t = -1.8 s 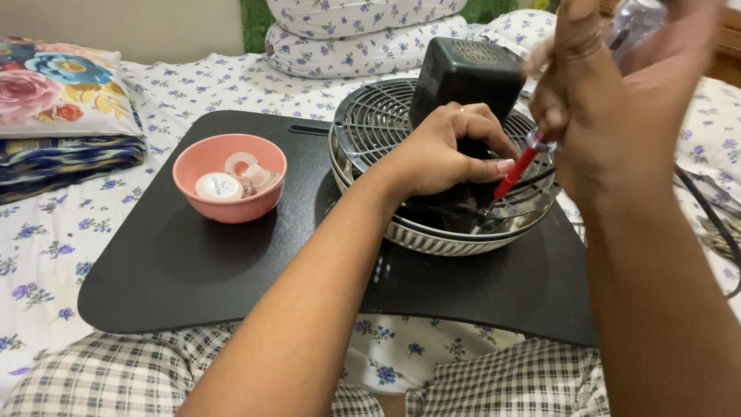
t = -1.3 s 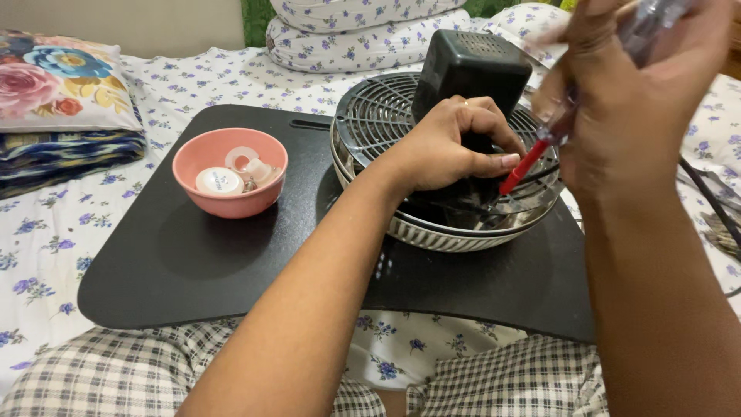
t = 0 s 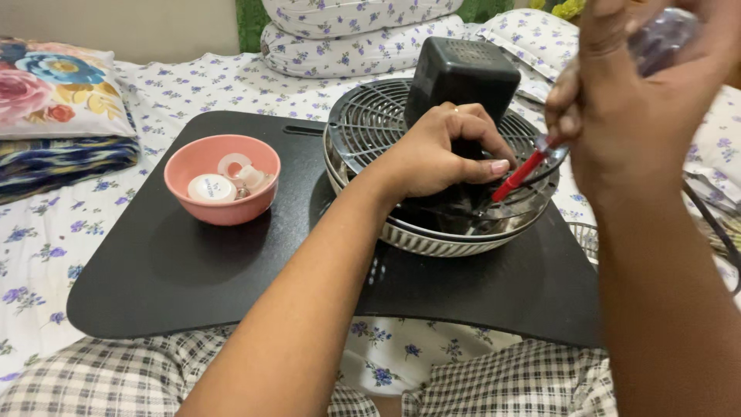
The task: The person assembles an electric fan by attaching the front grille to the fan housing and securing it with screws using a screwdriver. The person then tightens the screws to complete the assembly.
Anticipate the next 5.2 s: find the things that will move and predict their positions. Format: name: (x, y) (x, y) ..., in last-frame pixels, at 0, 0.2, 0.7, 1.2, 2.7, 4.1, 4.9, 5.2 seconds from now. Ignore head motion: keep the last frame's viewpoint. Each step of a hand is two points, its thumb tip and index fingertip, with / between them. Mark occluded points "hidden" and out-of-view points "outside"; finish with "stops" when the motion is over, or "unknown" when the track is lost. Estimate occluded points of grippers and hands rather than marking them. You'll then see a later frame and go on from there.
screwdriver with clear handle and red shaft: (573, 125) (561, 105) (558, 110) (569, 111) (545, 120) (548, 126) (544, 111) (535, 117)
left hand: (502, 174)/(506, 159) (501, 176)/(508, 158) (501, 175)/(509, 160) (506, 170)/(514, 150) (531, 170)/(526, 149) (520, 174)/(520, 160) (518, 168)/(523, 157) (517, 168)/(526, 161)
right hand: (606, 23)/outside (660, 19)/(583, 74) (615, 14)/(598, 20) (614, 38)/outside outside/(601, 53) outside/(611, 54) outside/(576, 42) outside/(598, 68)

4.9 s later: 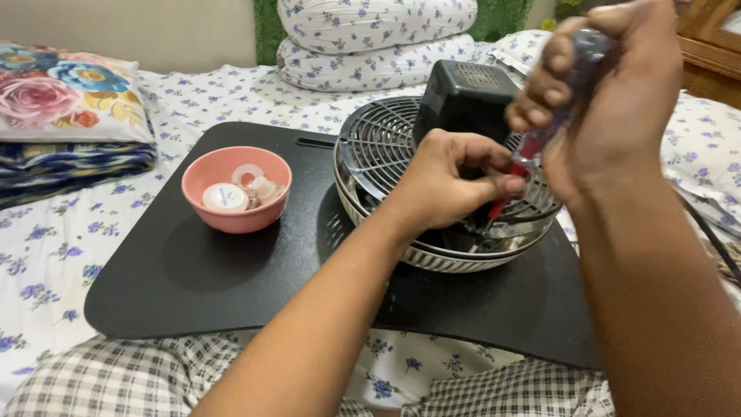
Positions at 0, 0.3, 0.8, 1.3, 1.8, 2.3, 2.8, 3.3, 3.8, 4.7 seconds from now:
screwdriver with clear handle and red shaft: (541, 132) (532, 138) (532, 135) (542, 141) (546, 146) (534, 143) (534, 149) (535, 149) (520, 150) (532, 132)
left hand: (517, 185)/(521, 174) (516, 184)/(524, 178) (512, 178)/(522, 169) (521, 187)/(520, 175) (517, 194)/(519, 176) (510, 190)/(513, 181) (511, 195)/(508, 193) (509, 191)/(507, 186) (509, 194)/(504, 186) (509, 173)/(513, 179)
right hand: (619, 17)/(569, 71) (613, 2)/(589, 96) (617, 9)/(598, 102) (618, 18)/(586, 102) (629, 20)/(590, 86) outside/(587, 105) (590, 8)/(582, 112) (621, 21)/(561, 107) (606, 21)/(562, 101) outside/(564, 73)

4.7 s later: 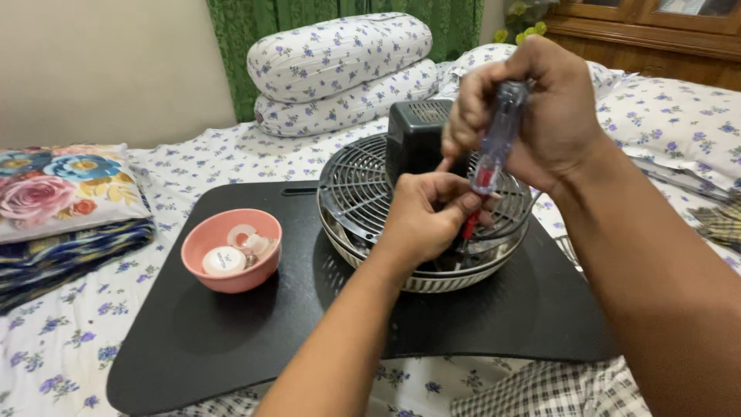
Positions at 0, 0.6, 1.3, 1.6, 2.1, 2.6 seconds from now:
screwdriver with clear handle and red shaft: (490, 164) (485, 170) (481, 176) (480, 178) (474, 176) (485, 183)
left hand: (480, 199)/(485, 203) (490, 209)/(492, 211) (487, 212)/(489, 208) (485, 214)/(490, 209) (474, 207)/(486, 211) (473, 214)/(479, 211)
right hand: (497, 59)/(500, 120) (508, 59)/(489, 120) (496, 68)/(487, 130) (481, 71)/(506, 127) (478, 74)/(472, 135) (526, 94)/(496, 142)

